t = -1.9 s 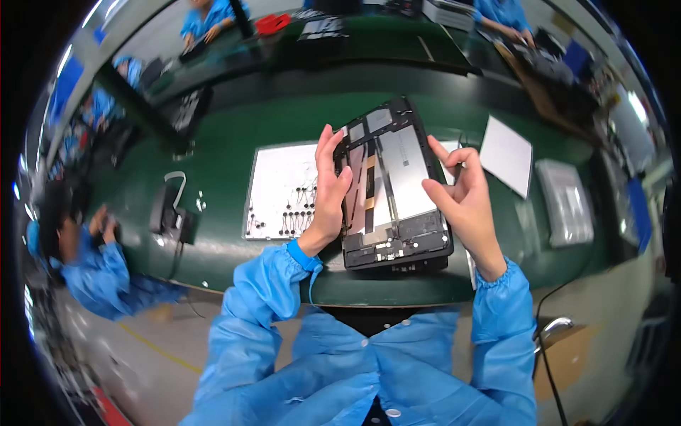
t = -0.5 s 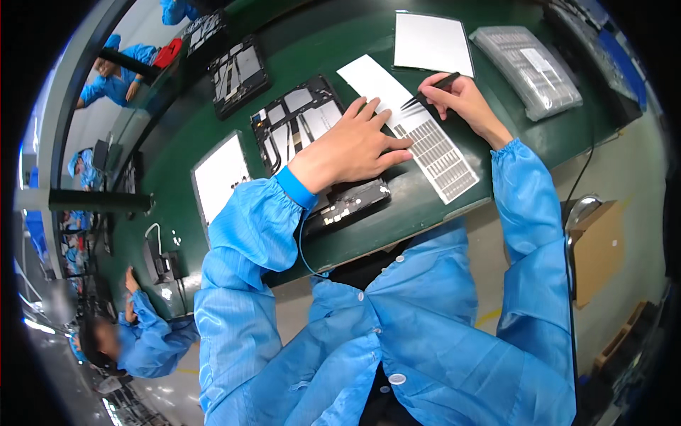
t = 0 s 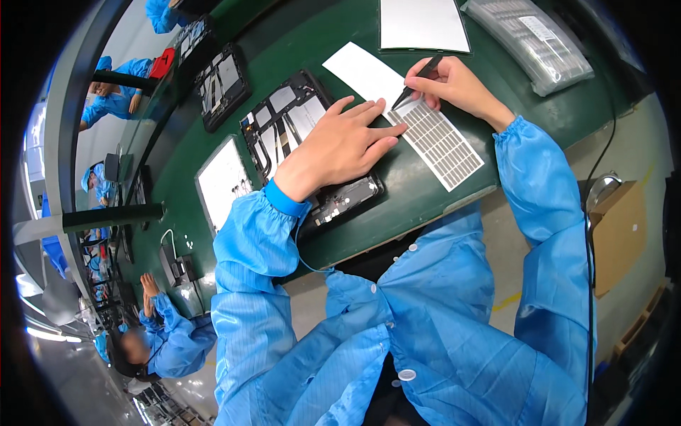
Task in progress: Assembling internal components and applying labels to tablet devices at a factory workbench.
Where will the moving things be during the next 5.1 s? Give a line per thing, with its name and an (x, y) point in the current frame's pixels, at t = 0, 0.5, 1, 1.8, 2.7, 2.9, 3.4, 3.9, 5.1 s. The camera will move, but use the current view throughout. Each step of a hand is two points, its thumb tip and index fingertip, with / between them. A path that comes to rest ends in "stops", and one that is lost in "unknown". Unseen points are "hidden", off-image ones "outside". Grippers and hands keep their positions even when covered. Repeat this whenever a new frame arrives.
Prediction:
black tweezers: (417, 82) (424, 77) (426, 77) (280, 72) (282, 70) (307, 39) (411, 76) (414, 65) (314, 50)
left hand: (389, 138)/(404, 127) (392, 134)/(406, 124) (397, 131)/(406, 122) (275, 128)/(250, 109) (267, 133)/(266, 121) (262, 132)/(264, 121) (387, 139)/(397, 121) (386, 135)/(396, 118) (290, 110)/(297, 95)
right hand: (409, 81)/(408, 84) (418, 75)/(414, 76) (419, 77)/(415, 78) (265, 75)/(278, 77) (265, 73)/(275, 76) (292, 42)/(295, 44) (402, 73)/(401, 79) (408, 59)/(402, 66) (303, 51)/(305, 54)

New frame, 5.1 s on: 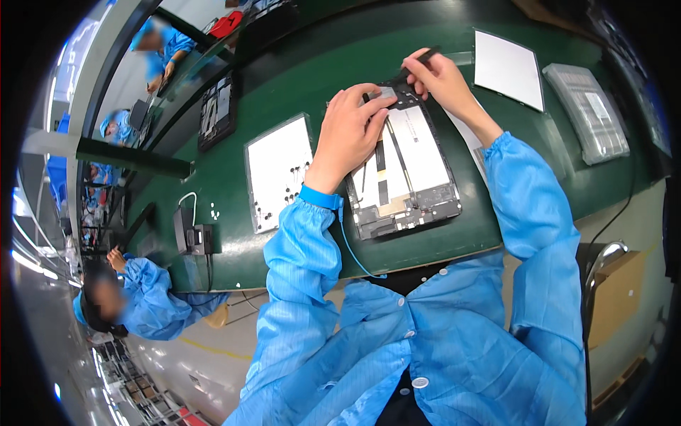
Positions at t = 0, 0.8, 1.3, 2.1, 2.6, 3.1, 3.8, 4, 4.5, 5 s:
black tweezers: (415, 64) (298, 154) (301, 158) (288, 133) (290, 133) (292, 145) (287, 125) (298, 81) (431, 78) (424, 91)
left hand: (383, 111)/(392, 99) (242, 149)/(246, 144) (238, 151)/(243, 145) (279, 162)/(271, 156) (281, 164)/(274, 160) (286, 172)/(280, 167) (272, 167)/(266, 163) (282, 174)/(282, 171) (353, 125)/(341, 111) (397, 111)/(388, 109)
right hand: (407, 61)/(403, 65) (309, 158)/(291, 162) (314, 158)/(297, 165) (279, 153)/(277, 140) (287, 159)/(282, 144) (291, 164)/(285, 152) (268, 149)/(274, 137) (282, 108)/(285, 91) (406, 86)/(412, 73) (404, 102)/(406, 87)

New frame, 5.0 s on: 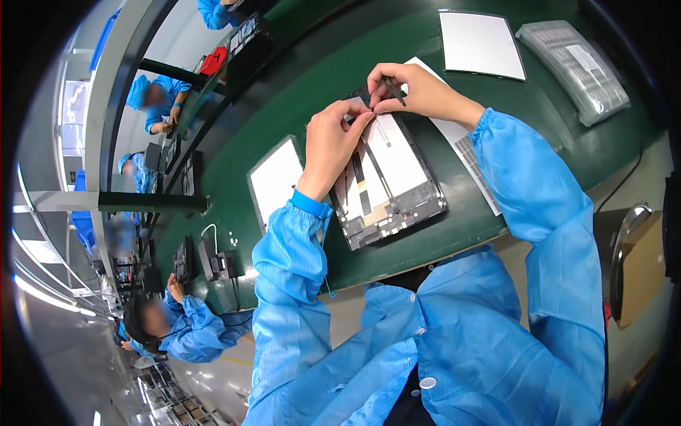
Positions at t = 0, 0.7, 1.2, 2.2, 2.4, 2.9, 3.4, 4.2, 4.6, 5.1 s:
open black tablet chassis: (383, 168) (383, 168) (384, 162) (272, 97) stops
black tweezers: (394, 89) (387, 84) (423, 118) outside (507, 58) (494, 109) (484, 117) (514, 83) (495, 101) (497, 99)
left hand: (373, 116)/(365, 116) (368, 114)/(360, 115) (345, 144)/(329, 118) (360, 162)/(357, 148) (420, 188)/(431, 172) unknown
right hand: (377, 106)/(376, 91) (370, 106)/(374, 79) (402, 133)/(414, 113) outside (494, 46)/(485, 64) (487, 123)/(478, 103) (466, 141)/(463, 117) (495, 84)/(480, 75) (483, 99)/(483, 102) (486, 93)/(486, 97)

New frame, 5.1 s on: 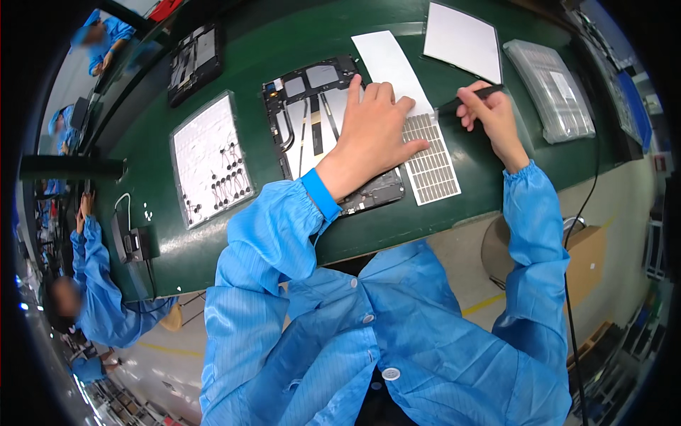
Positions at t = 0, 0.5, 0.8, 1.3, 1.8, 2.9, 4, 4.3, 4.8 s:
black tweezers: (469, 98) (339, 46) (331, 50) (324, 50) (365, 18) (458, 100) (360, 50) (362, 51) (367, 46)
left hand: (424, 143)/(408, 103) (293, 121)/(264, 84) (296, 121)/(276, 89) (291, 114)/(286, 88) (289, 113)/(294, 93) (419, 153)/(433, 136) (322, 93)/(321, 81) (326, 94)/(327, 80) (328, 93)/(326, 79)
right hand: (461, 90)/(458, 93) (323, 48)/(326, 52) (314, 50)/(322, 55) (308, 53)/(315, 56) (349, 23)/(348, 25) (455, 96)/(451, 96) (354, 42)/(354, 51) (353, 44)/(355, 52) (358, 41)/(358, 47)

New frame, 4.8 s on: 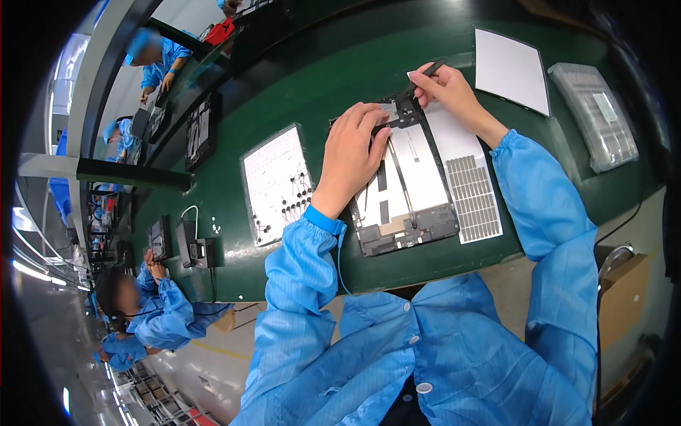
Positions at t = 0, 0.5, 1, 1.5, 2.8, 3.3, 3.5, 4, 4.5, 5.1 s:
black tweezers: (419, 81) (416, 83) (418, 80) (418, 81) (285, 164) (285, 150) (287, 154) (289, 149) (283, 149) (285, 141)
left hand: (387, 130)/(384, 116) (387, 132)/(385, 118) (387, 129)/(384, 118) (391, 132)/(393, 116) (244, 182)/(245, 177) (282, 187)/(272, 185) (282, 190)/(275, 185) (285, 197)/(281, 191) (277, 187)/(269, 185) (272, 171)/(266, 165)
right hand: (411, 77)/(411, 81) (408, 77)/(408, 83) (407, 77)/(407, 82) (408, 80)/(408, 80) (295, 175)/(282, 173) (278, 175)/(277, 158) (277, 176)/(277, 162) (279, 171)/(278, 158) (272, 168)/(273, 155) (269, 163)/(270, 152)

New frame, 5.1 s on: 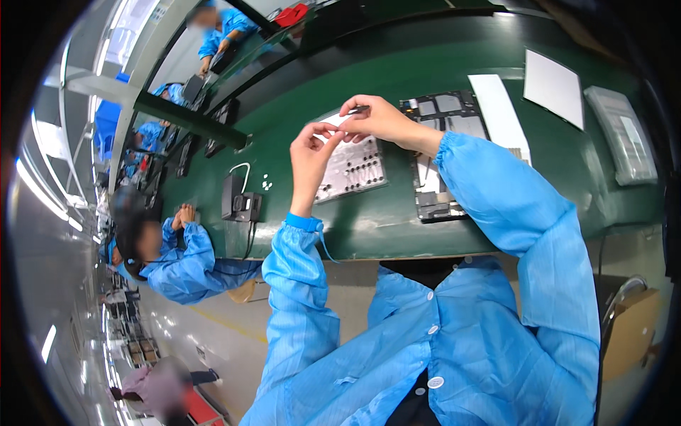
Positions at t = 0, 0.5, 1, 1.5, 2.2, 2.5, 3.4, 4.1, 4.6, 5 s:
open black tablet chassis: (447, 154) (447, 154) (447, 154) (447, 154) (429, 138) (388, 50) (292, 81) stops
black tweezers: (359, 110) (489, 77) (483, 96) (478, 96) (489, 114) (451, 20) hidden hidden hidden hidden
left hand: (340, 134)/(334, 128) (445, 95)/(440, 93) (461, 113)/(455, 109) (459, 112)/(453, 106) (425, 133)/(409, 104) (429, 158)/(412, 123) (444, 164)/(449, 157) (447, 169)/(456, 169) (449, 172)/(458, 174) (449, 173)/(458, 176)
right hand: (341, 124)/(341, 117) (463, 80)/(467, 70) (465, 105)/(470, 93) (460, 108)/(467, 92) (471, 130)/(477, 99) (432, 29)/(440, 13) (337, 26)/(318, 25) (363, 24)/(355, 22) (357, 21)/(348, 20) (360, 16)/(342, 15)

